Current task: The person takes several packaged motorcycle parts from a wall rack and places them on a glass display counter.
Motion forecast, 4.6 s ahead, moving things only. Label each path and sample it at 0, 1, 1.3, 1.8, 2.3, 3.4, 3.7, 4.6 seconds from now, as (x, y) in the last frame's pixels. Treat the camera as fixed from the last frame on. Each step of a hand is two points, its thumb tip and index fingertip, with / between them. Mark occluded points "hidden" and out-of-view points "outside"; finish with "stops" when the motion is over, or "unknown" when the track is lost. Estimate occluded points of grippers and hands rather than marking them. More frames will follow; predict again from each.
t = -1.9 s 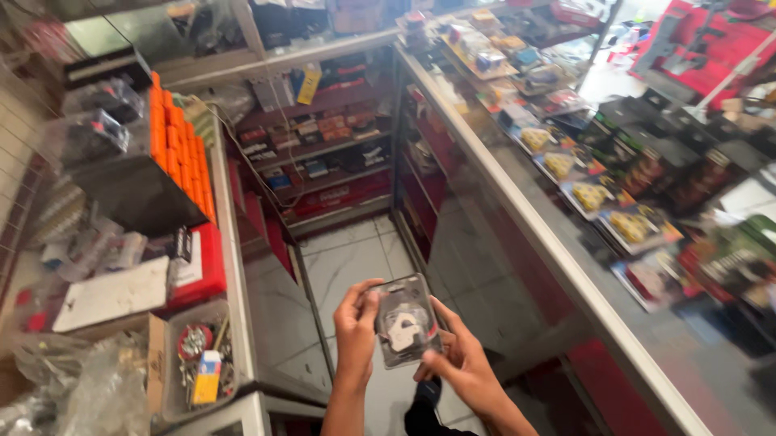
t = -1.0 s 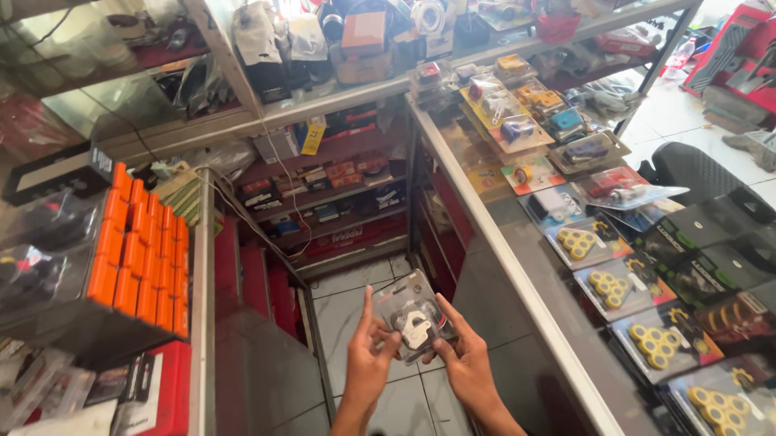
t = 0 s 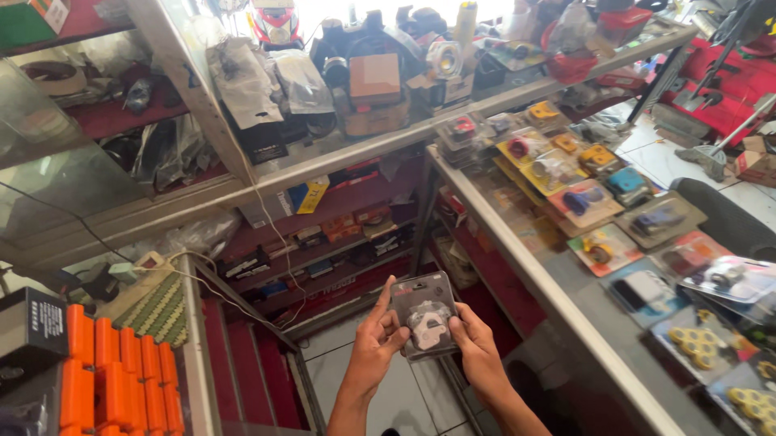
gray blister pack with silver hook: (426, 317) (420, 196) (457, 190) (474, 181) (474, 163) stops
left hand: (414, 327)/(390, 280) (406, 200)/(409, 210) (442, 191)/(441, 199) (460, 173)/(461, 172) (453, 175)/(454, 162) (451, 163)/(452, 165) (450, 167)/(450, 169) (453, 173)/(456, 180)
right hand: (451, 318)/(436, 309) (439, 199)/(429, 200) (472, 195)/(463, 193) (488, 192)/(495, 195) (478, 176)/(489, 172) (462, 175)/(475, 165) (458, 170)/(479, 158) (471, 170)/(479, 169)

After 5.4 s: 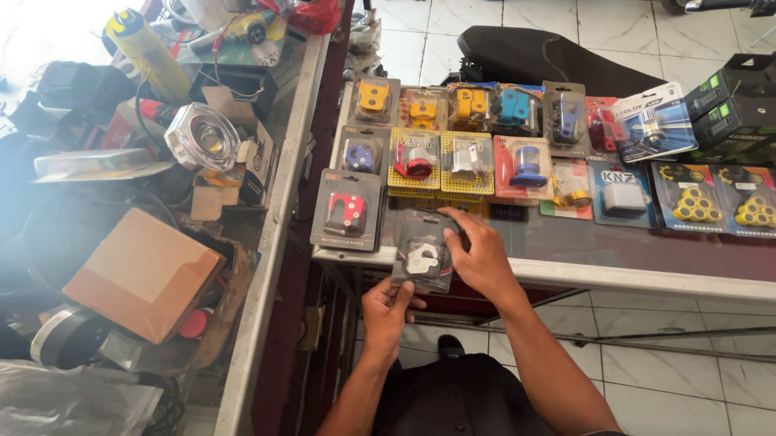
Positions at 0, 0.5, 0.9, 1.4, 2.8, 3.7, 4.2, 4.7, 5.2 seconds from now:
gray blister pack with silver hook: (424, 251) (416, 237) (414, 236) (411, 228) (411, 225) (414, 225) (414, 225) hidden hidden
left hand: (411, 280)/(417, 283) (404, 268)/(411, 269) (396, 265)/(409, 268) (395, 267)/(407, 269) (403, 281)/(402, 262) (459, 290)/(462, 279) (690, 369)/(701, 353) outside outside
right hand: (445, 232)/(443, 207) (440, 248)/(442, 232) (438, 242)/(440, 231) (435, 237)/(437, 225) (438, 233)/(441, 220) (478, 282)/(482, 262) (706, 377)/(713, 351) outside outside

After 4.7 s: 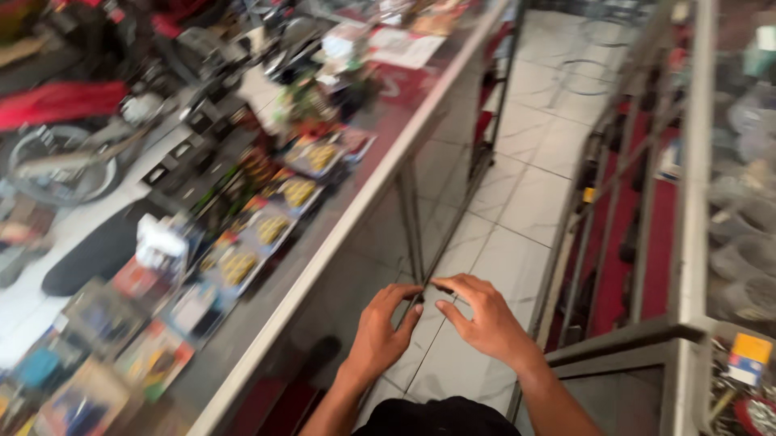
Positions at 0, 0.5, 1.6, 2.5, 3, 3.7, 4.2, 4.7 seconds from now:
left hand: (419, 309)/(419, 289) (494, 278)/(497, 261) (557, 142)/(563, 130) (665, 52)/(681, 21) (667, 29)/outside (638, 3)/outside outside outside
right hand: (436, 304)/(433, 282) (512, 274)/(511, 256) (577, 143)/(582, 136) (675, 45)/(684, 33) (686, 30)/(693, 21) outside outside outside

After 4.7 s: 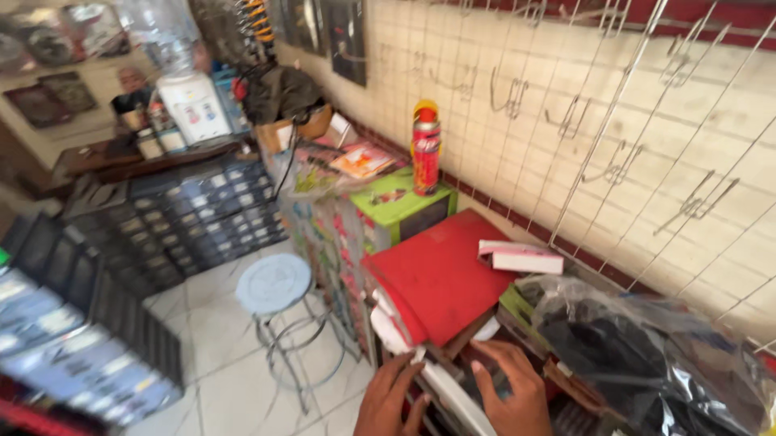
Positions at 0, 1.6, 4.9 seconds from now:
left hand: (425, 395)/(418, 361) outside unknown
right hand: (477, 363)/(478, 343) outside outside

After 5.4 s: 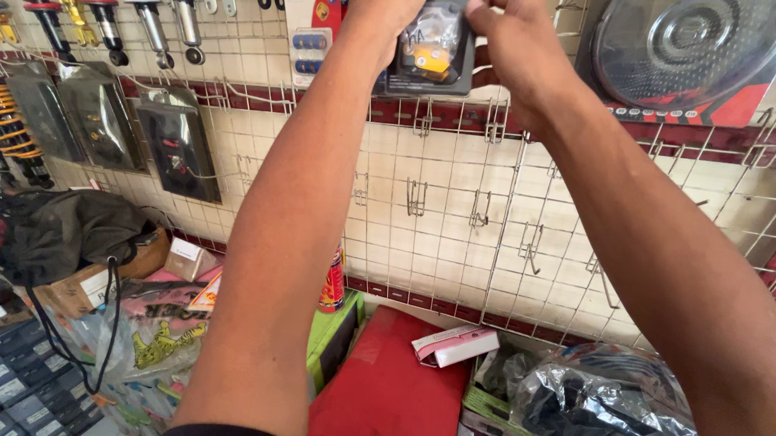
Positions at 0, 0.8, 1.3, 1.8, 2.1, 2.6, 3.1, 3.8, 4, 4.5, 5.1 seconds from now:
black blister pack with gold hook: (430, 46) (430, 240) outside outside outside outside hidden hidden hidden hidden hidden
right hand: (470, 6)/(462, 7) (459, 268)/(476, 194) outside/(412, 415) outside outside outside unknown

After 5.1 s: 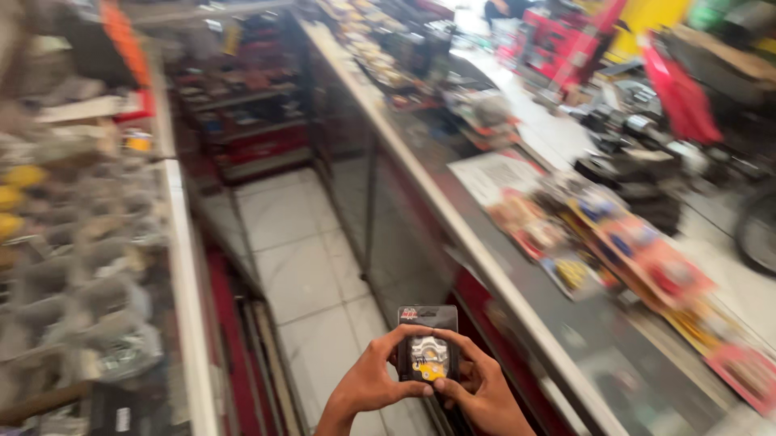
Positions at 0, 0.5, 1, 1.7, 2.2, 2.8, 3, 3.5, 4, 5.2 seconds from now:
black blister pack with gold hook: (428, 349) (327, 296) (336, 212) (333, 162) (264, 119) (244, 108) (241, 87) (255, 56) (244, 37) (236, 3)
left hand: (432, 394)/(429, 335) (337, 322)/(327, 283) (342, 225)/(333, 210) (335, 167)/(333, 159) (263, 120)/(265, 117) (245, 112)/(247, 110) (243, 91)/(242, 90) (257, 59)/(255, 58) (244, 37)/(246, 38) (237, 10)/(238, 8)
right hand: (435, 384)/(437, 334) (338, 315)/(333, 280) (348, 226)/(341, 207) (341, 168)/(337, 160) (267, 125)/(267, 115) (248, 110)/(246, 102) (247, 90)/(242, 79) (262, 59)/(258, 51) (249, 39)/(248, 33) (237, 1)/outside

